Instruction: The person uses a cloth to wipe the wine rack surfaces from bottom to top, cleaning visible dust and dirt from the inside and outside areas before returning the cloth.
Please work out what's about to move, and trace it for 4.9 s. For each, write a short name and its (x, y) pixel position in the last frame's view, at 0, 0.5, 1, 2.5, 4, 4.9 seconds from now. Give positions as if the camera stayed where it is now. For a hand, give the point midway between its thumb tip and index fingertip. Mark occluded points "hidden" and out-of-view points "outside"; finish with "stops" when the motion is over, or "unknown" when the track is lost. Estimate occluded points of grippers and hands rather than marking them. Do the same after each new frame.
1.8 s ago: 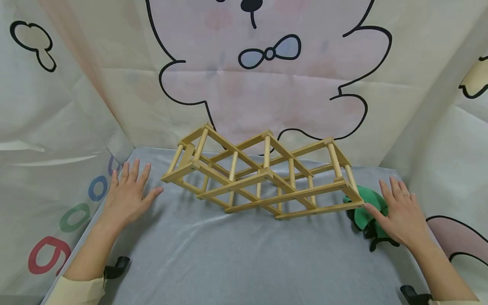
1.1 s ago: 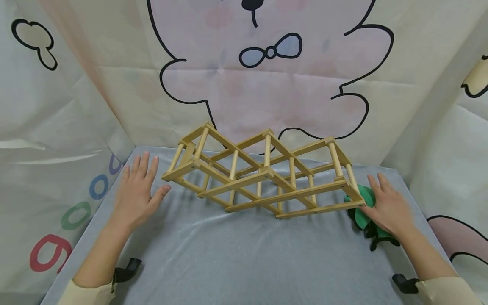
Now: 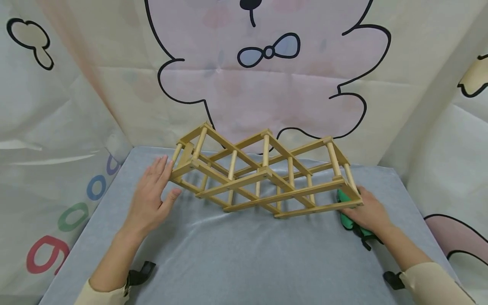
green cloth with black trim: (355, 215) (356, 214) (381, 207) (366, 221) (294, 229) (274, 223)
right hand: (348, 197) (351, 198) (378, 187) (362, 223) (286, 229) (268, 223)

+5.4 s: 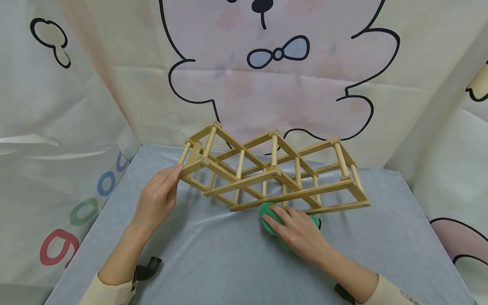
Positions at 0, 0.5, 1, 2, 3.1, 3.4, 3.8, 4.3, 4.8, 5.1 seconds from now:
green cloth with black trim: (278, 220) (267, 219) (253, 220) (238, 215) (224, 206) (231, 202) (244, 200) (251, 204) (263, 212) (268, 216)
right hand: (273, 221) (260, 219) (245, 219) (231, 214) (216, 206) (227, 202) (240, 200) (248, 202) (260, 209) (265, 216)

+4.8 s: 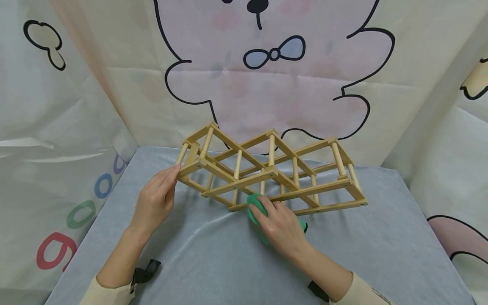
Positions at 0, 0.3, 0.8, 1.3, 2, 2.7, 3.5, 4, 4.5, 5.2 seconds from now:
green cloth with black trim: (262, 212) (267, 216) (279, 217) (299, 210) (307, 214) (316, 219) (330, 221) (358, 217) (359, 211) (354, 203)
right hand: (258, 210) (263, 216) (278, 215) (299, 210) (308, 213) (315, 219) (330, 221) (359, 219) (359, 213) (354, 207)

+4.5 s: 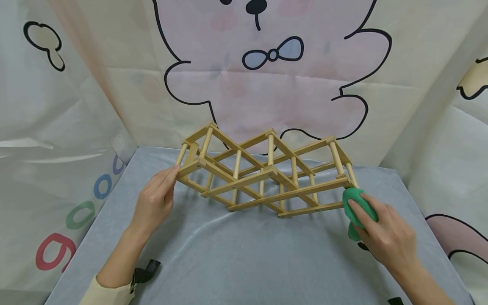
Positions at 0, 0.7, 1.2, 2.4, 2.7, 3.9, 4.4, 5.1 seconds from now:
green cloth with black trim: (358, 209) (353, 202) (333, 203) (291, 201) (284, 194) (253, 196) (241, 197) (215, 183)
right hand: (358, 212) (353, 206) (332, 206) (289, 204) (281, 197) (249, 197) (237, 198) (209, 183)

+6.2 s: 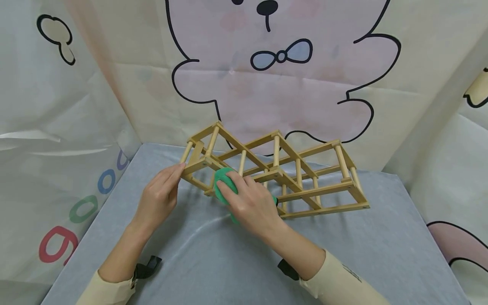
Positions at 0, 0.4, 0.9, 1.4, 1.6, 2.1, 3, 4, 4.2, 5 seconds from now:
green cloth with black trim: (228, 187) (241, 197) (257, 194) (279, 189) (282, 191) (293, 199) (324, 207) (361, 210) (367, 212) (393, 212)
right hand: (224, 190) (238, 199) (255, 198) (276, 191) (279, 194) (290, 201) (321, 210) (361, 210) (365, 212) (391, 209)

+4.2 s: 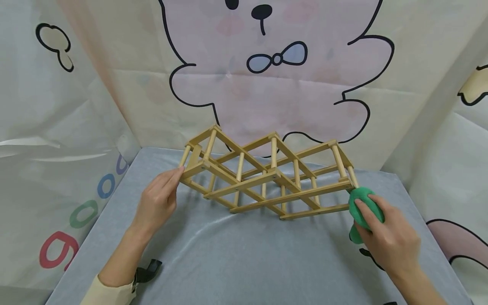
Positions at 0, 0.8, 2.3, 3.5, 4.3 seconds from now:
green cloth with black trim: (364, 211) (391, 210) (358, 164) (364, 170) (362, 149)
right hand: (363, 211) (389, 208) (353, 163) (361, 173) (359, 151)

